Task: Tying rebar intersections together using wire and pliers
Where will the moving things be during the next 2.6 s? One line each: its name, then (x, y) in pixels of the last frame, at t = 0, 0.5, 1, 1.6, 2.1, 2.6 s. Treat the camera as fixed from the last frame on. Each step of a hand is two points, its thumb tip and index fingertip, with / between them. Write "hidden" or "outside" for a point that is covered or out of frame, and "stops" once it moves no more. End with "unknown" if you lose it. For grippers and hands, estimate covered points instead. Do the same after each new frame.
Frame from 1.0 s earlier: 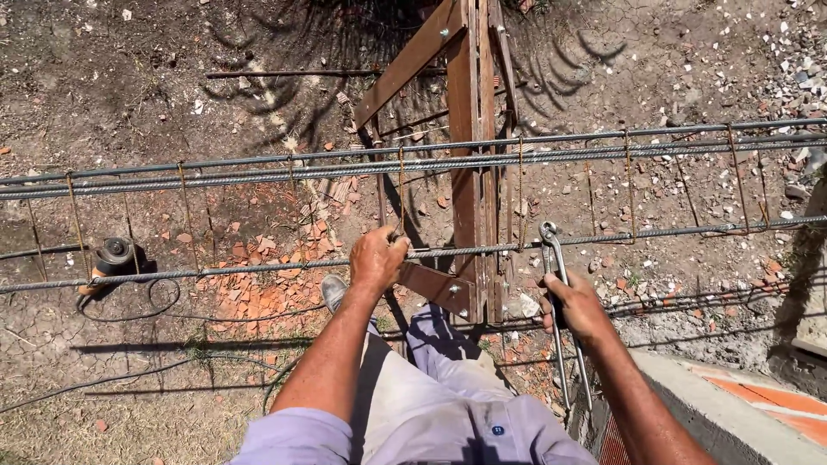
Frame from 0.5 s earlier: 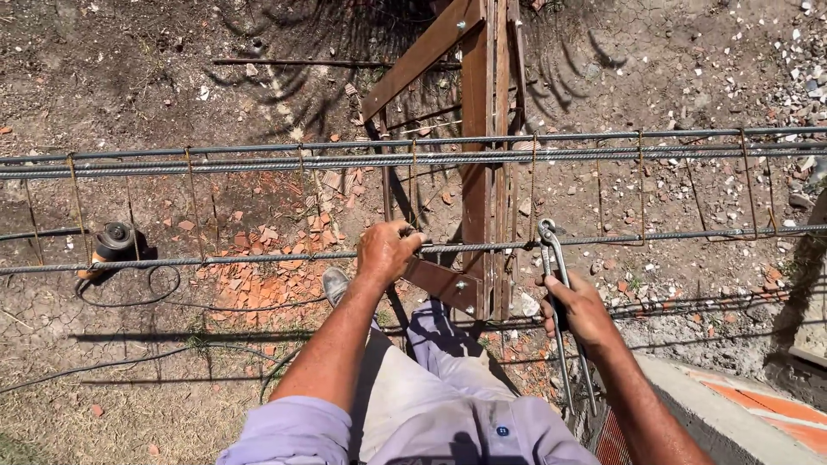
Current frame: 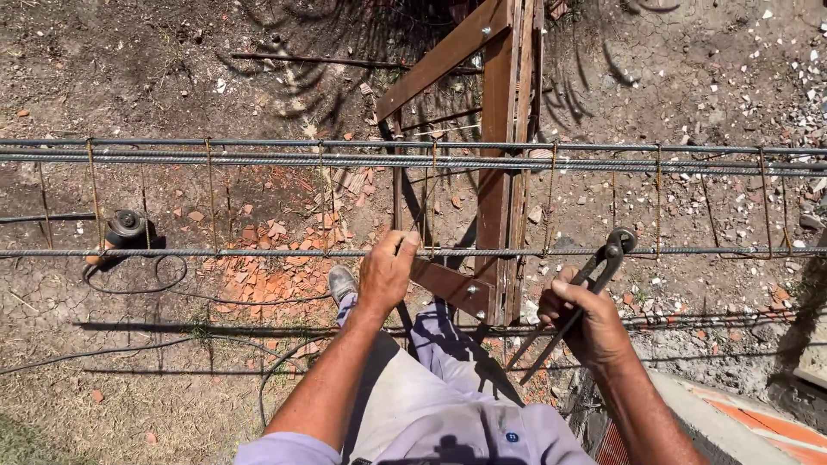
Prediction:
long-handled steel pliers: (584, 289) (504, 278) (518, 282) (506, 270) (470, 236) (457, 226)
short piece of tie wire: (399, 245) (432, 306) (348, 315) (443, 269) (437, 253) (435, 248)
left hand: (413, 232)/(413, 239) (421, 326)/(403, 343) (353, 318)/(359, 317) (429, 271)/(433, 259) (432, 258)/(438, 262) (435, 258)/(433, 269)
right hand: (559, 285)/(556, 285) (472, 282)/(488, 291) (495, 268)/(506, 289) (482, 253)/(486, 275) (451, 219)/(446, 224) (438, 207)/(444, 214)

